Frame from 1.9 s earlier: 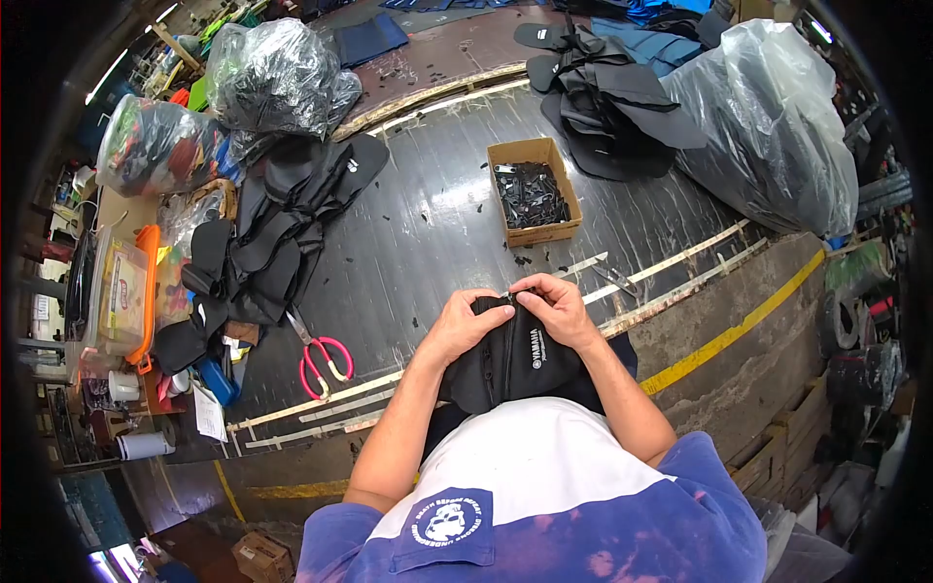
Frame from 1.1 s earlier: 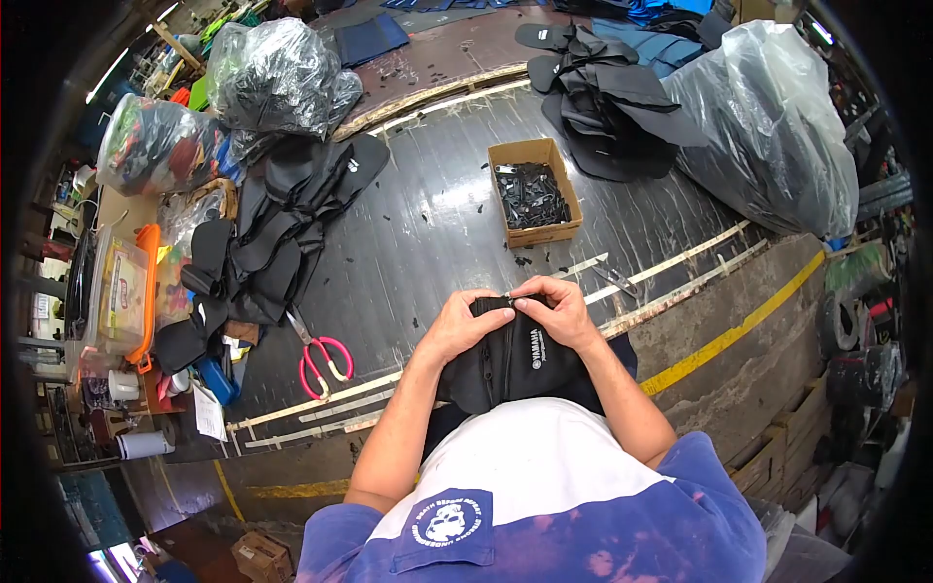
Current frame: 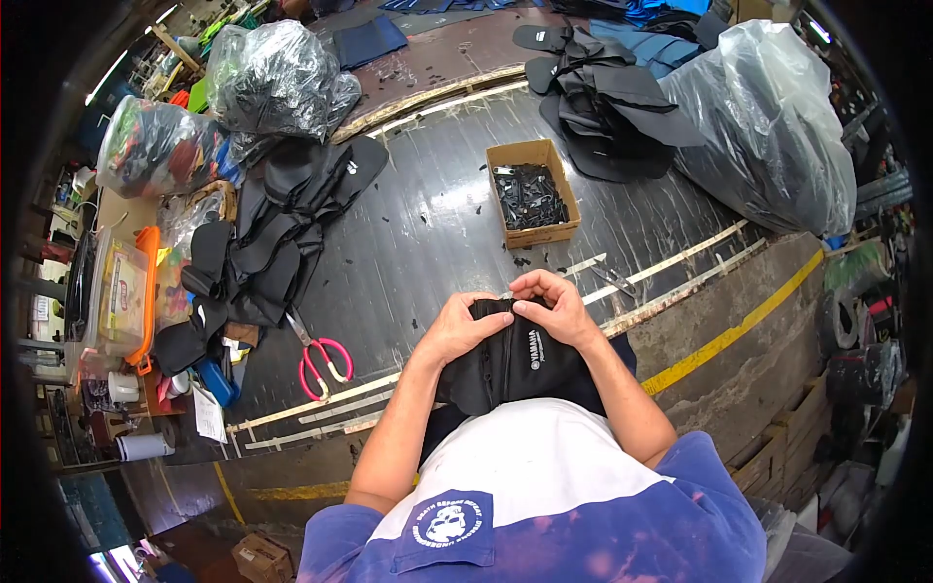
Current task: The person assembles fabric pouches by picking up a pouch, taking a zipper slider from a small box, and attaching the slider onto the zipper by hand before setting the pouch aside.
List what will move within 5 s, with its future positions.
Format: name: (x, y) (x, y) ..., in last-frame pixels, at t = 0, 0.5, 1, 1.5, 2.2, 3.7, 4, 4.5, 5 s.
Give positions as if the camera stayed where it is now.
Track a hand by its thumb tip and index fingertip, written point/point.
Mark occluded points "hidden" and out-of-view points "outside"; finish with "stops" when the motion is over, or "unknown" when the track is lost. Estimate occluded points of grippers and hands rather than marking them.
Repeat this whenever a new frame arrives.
black Yamaha fabric pouch: (512, 356) (512, 357) (511, 353) (500, 355) (649, 72) (626, 77) stops
small black zipper slider: (512, 300) (513, 303) (512, 300) (504, 351) hidden hidden hidden hidden hidden
left hand: (510, 316)/(506, 317) (513, 319)/(509, 319) (503, 302)/(507, 309) (488, 286)/(497, 294) (490, 309)/(492, 306) (494, 310)/(494, 308) (494, 309)/(494, 307) (380, 205)/(358, 181) (355, 208)/(323, 183)
right hand: (516, 305)/(513, 288) (517, 306)/(515, 287) (523, 313)/(528, 298) (517, 351)/(522, 344) (706, 36)/(710, 34) (855, 484)/(822, 460) unknown

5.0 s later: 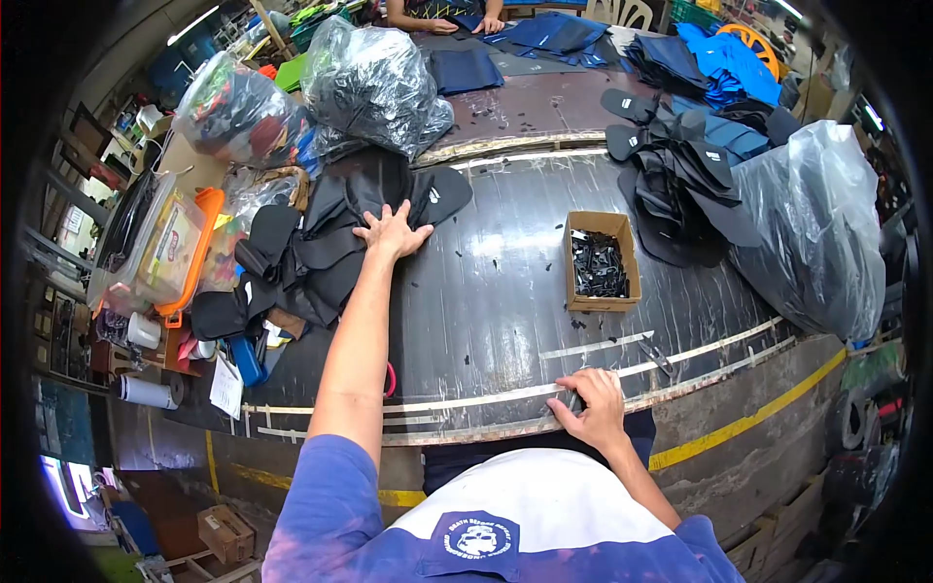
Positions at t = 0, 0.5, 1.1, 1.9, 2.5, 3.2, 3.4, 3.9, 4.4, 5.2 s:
black Yamaha fabric pouch: hidden hidden (407, 213) (426, 212) (554, 333) (573, 395) (570, 395) (564, 404) (580, 411) (579, 405)
small stack of black fabric pouches: (411, 195) (437, 236) (447, 229) (480, 239) (457, 247) stops
left hand: (431, 235)/(403, 202) (427, 247)/(392, 210) (434, 223)/(411, 207) (419, 215)/(421, 206) (497, 302)/(504, 291) (559, 373)/(565, 361) (553, 360)/(561, 353) (547, 351)/(550, 350) (568, 359)/(570, 359) (562, 358)/(559, 352)
right hand: (555, 401)/(565, 384) (558, 402)/(566, 389) (559, 401)/(566, 390) (563, 401)/(567, 384) (592, 344)/(598, 316) (599, 360)/(623, 324) (583, 382)/(600, 336) (588, 374)/(592, 361) (587, 377)/(598, 355) (621, 351)/(628, 341)

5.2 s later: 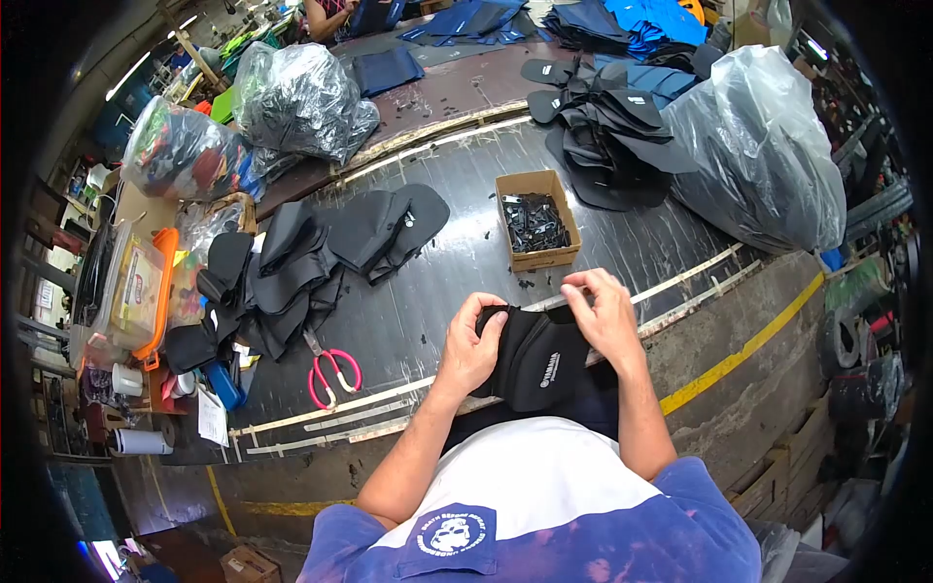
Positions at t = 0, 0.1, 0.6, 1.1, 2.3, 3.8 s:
right hand: (567, 297)/(573, 287) (588, 295)/(596, 283) (609, 292)/(615, 283) (528, 312)/(531, 310) (530, 219)/(531, 207) (523, 296)/(515, 289)

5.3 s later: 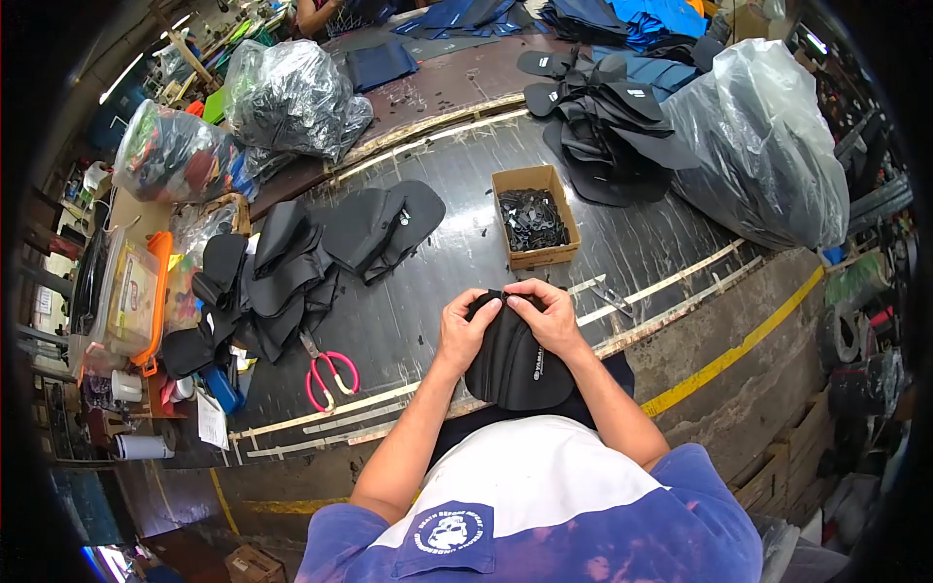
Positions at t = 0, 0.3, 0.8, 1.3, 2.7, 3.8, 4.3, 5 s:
right hand: (512, 300)/(507, 290) (512, 302)/(505, 292) (508, 306)/(503, 299) (508, 307)/(502, 301) (523, 300)/(517, 289) (519, 304)/(512, 297) (522, 302)/(520, 295) (531, 294)/(532, 277)

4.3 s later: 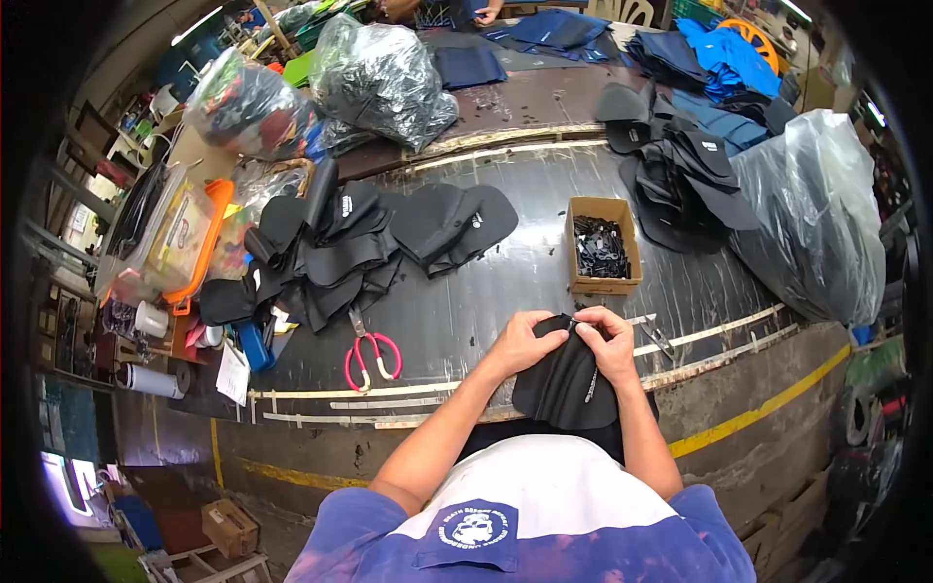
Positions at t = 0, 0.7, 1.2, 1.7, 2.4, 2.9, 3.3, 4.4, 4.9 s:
black Yamaha fabric pouch: (564, 379) (571, 371) (567, 375) (560, 378) (571, 363) (561, 364) (561, 383) (565, 367) (554, 398)
small black zipper slider: (573, 322) (569, 324) (566, 326) (549, 363) (546, 372) (545, 381) (542, 392) hidden (526, 420)
left hand: (565, 332)/(563, 330) (557, 322)/(562, 327) (553, 317)/(558, 324) (555, 314)/(554, 325) (545, 304)/(545, 315) (539, 317)/(543, 328) (554, 333)/(556, 333) (561, 358)/(530, 354) (548, 367)/(531, 363)
right hand: (579, 325)/(578, 317) (591, 319)/(594, 303) (572, 333)/(579, 327) (559, 366)/(560, 359) unknown

